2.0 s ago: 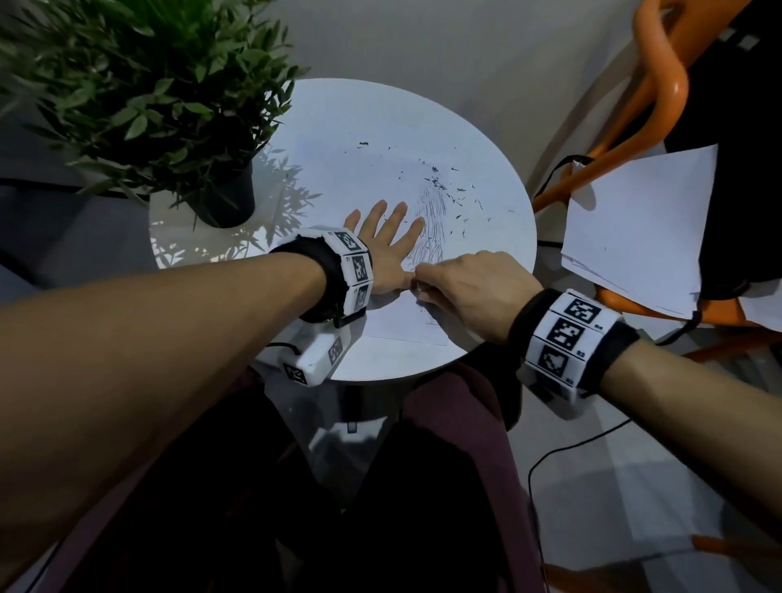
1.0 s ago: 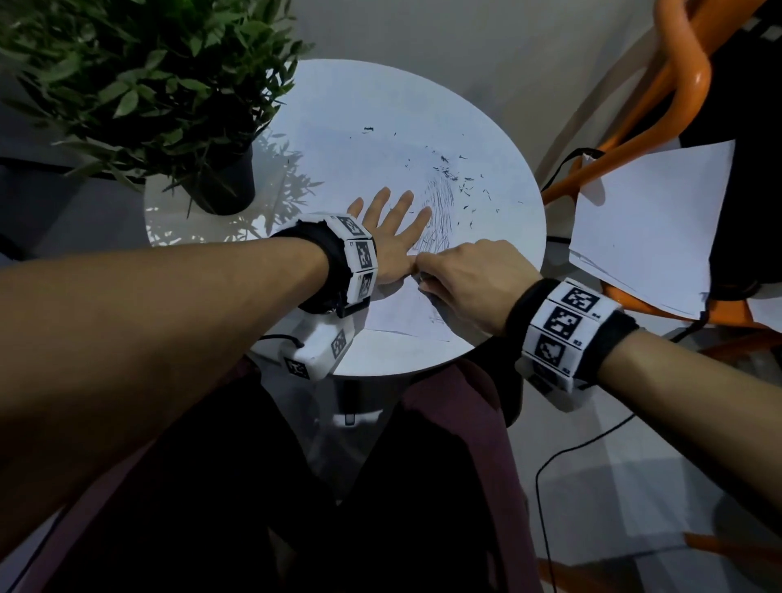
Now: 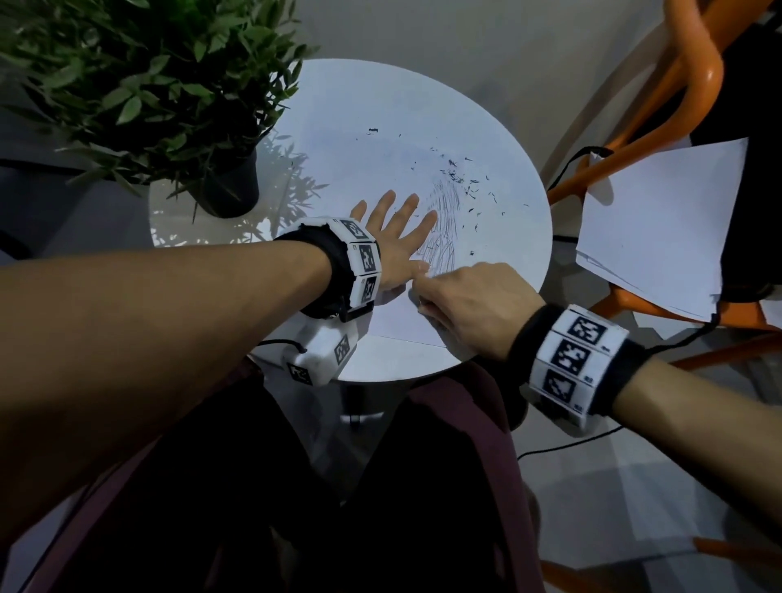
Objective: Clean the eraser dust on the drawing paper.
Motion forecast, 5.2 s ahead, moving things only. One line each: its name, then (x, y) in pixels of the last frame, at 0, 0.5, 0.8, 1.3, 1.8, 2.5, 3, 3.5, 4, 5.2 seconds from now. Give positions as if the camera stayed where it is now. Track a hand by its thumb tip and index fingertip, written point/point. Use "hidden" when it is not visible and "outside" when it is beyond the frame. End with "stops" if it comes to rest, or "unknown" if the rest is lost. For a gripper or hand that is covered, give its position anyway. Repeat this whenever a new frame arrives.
small white eraser: hidden hidden hidden (435, 309) (440, 312) (446, 316) (444, 310) (441, 291) (446, 292) (433, 304)
left hand: (424, 260)/(431, 213) (425, 260)/(432, 212) (427, 260)/(432, 212) (425, 258)/(432, 211) (454, 264)/(431, 215) stops
right hand: (421, 296)/(426, 297) (441, 310)/(447, 314) (443, 301)/(448, 306) (439, 307)/(448, 310) (445, 281)/(453, 286) (451, 313)/(455, 312) (451, 307)/(454, 307) (441, 293)/(439, 286) (446, 300)/(444, 290) (437, 307)/(440, 302)

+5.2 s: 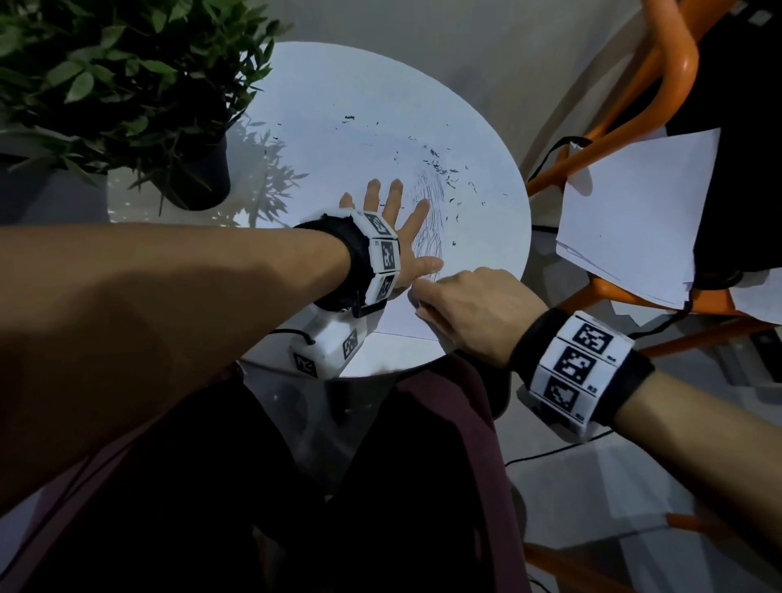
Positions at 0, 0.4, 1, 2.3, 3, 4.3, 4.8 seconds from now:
small white eraser: (414, 298) (411, 299) (405, 300) (467, 236) (430, 301) (472, 282) (448, 288)
left hand: (436, 257)/(422, 199) (426, 243)/(420, 202) (431, 249)/(423, 201) (406, 234)/(422, 197) (438, 276)/(425, 197) stops
right hand: (418, 301)/(421, 295) (419, 269)/(419, 259) (410, 304)/(414, 297) (467, 224)/(459, 249) (427, 311)/(435, 313) (470, 265)/(468, 295) (442, 293)/(462, 310)

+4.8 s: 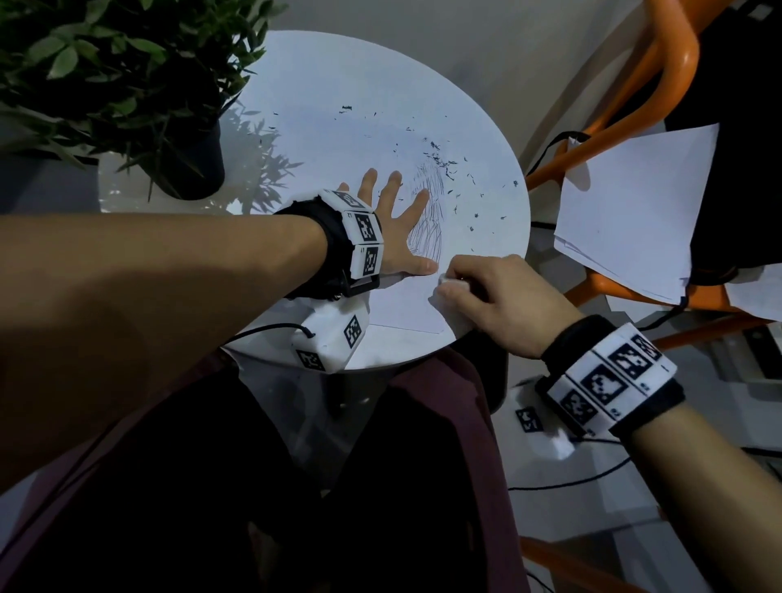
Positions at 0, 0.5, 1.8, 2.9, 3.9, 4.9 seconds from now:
small white eraser: (446, 281) (428, 284) (431, 288) (424, 265) (450, 269) (371, 222)
left hand: (436, 265)/(423, 191) (437, 264)/(423, 191) (437, 264)/(422, 192) (415, 223)/(418, 193) (399, 190)/(373, 136) (363, 292)/(309, 246)
right hand: (441, 286)/(460, 304) (426, 294)/(441, 303) (427, 302)/(446, 311) (417, 268)/(435, 282) (455, 254)/(447, 273) (368, 199)/(368, 225)

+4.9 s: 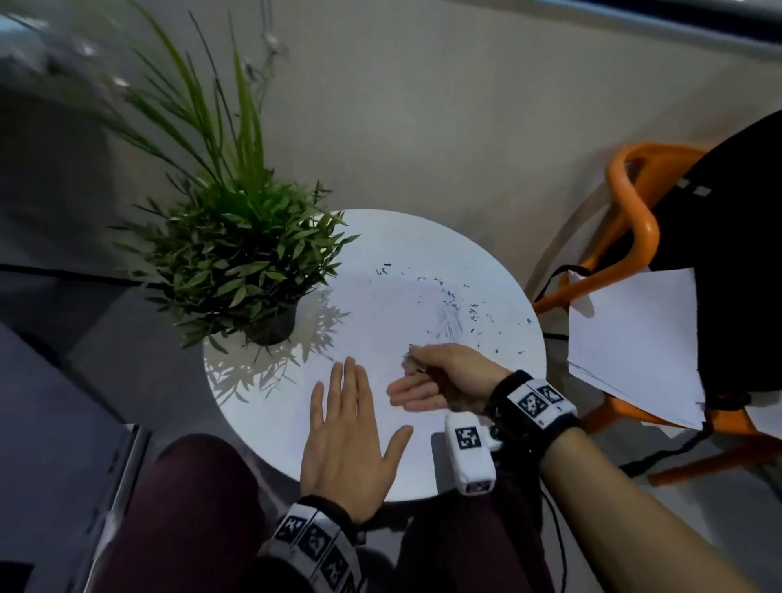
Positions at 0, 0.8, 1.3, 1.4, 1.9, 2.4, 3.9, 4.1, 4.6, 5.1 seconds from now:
small white eraser: (411, 362) (419, 320) (401, 328) (390, 337) (399, 257) (447, 319) (438, 376) (438, 389) (429, 358) (433, 345)
left hand: (404, 422)/(356, 379) (405, 423)/(353, 364) (406, 425)/(355, 365) (405, 427)/(357, 369) (402, 413)/(358, 375) (405, 425)/(373, 381) (428, 493)/(437, 441) stops
right hand: (408, 343)/(409, 364) (416, 308)/(412, 324) (398, 318)/(395, 336) (389, 321)/(389, 336) (401, 248)/(397, 260) (437, 318)/(448, 342) (435, 380)/(446, 384) (438, 396)/(447, 393) (433, 358)/(438, 360) (436, 347)/(446, 352)

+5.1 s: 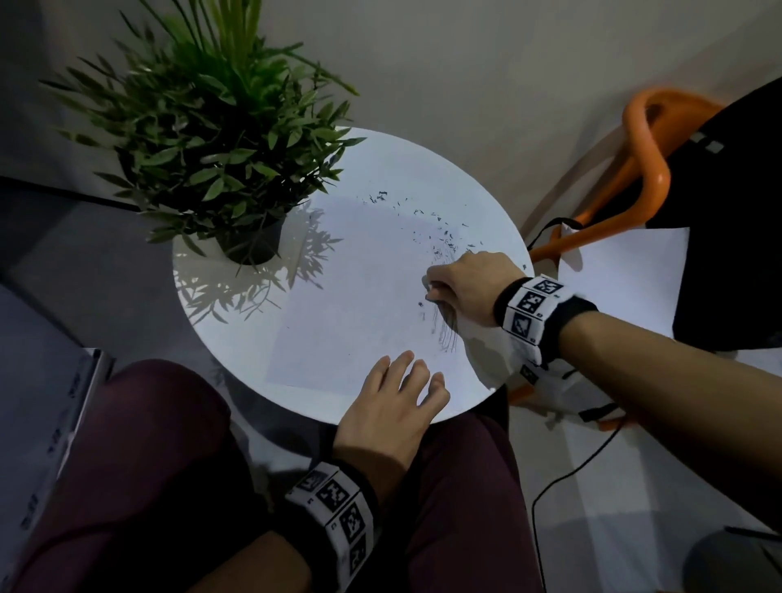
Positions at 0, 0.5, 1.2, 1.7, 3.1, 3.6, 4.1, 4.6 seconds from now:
small white eraser: (426, 281) (425, 271) (426, 282) (426, 296) (433, 306) (446, 266) (443, 284) (448, 268)
left hand: (411, 424)/(426, 377) (410, 430)/(427, 381) (412, 401)/(429, 384) (415, 392)/(429, 386) (411, 398)/(429, 382) (411, 393)/(430, 386) (415, 384)/(432, 383) (417, 383)/(432, 383)
right hand: (430, 283)/(439, 290) (423, 275)/(434, 283) (433, 284)/(439, 288) (430, 299)/(433, 301) (431, 312)/(447, 315) (443, 261)/(457, 284) (447, 275)/(435, 295) (449, 265)/(453, 276)

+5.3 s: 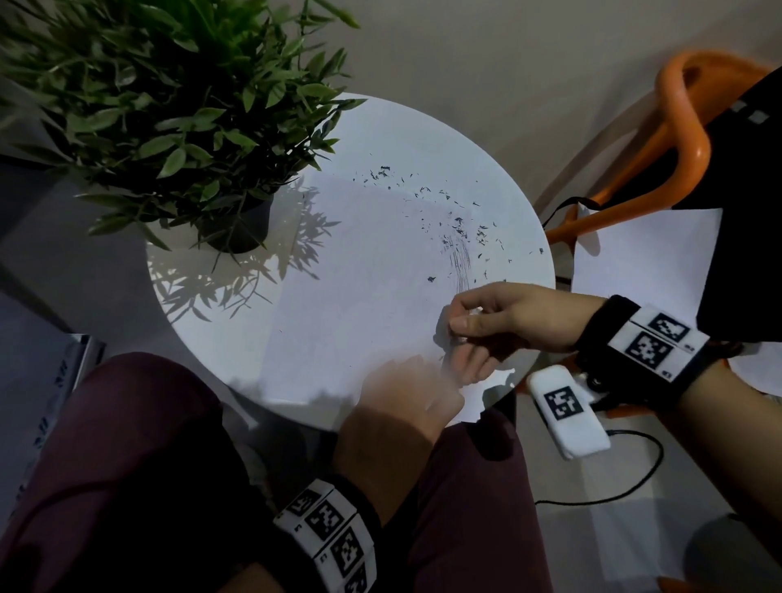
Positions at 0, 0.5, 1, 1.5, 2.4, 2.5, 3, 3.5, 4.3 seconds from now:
small white eraser: (459, 334) (450, 244) (464, 280) (453, 317) (446, 297) (439, 328) (427, 311) (451, 331) (452, 283)
left hand: (427, 386)/(440, 384) (423, 390)/(443, 381) (425, 386)/(441, 380) (418, 409)/(436, 383) (413, 425)/(436, 382) (414, 424)/(439, 383) (414, 426)/(436, 385) (412, 422)/(437, 384) (408, 420)/(439, 387)
right hand: (447, 323)/(455, 340) (453, 236)/(452, 244) (464, 273)/(468, 283) (451, 322)/(469, 326) (443, 307)/(454, 312) (437, 339)/(449, 343) (424, 326)/(441, 332) (446, 346)/(464, 348) (447, 292)/(460, 298)

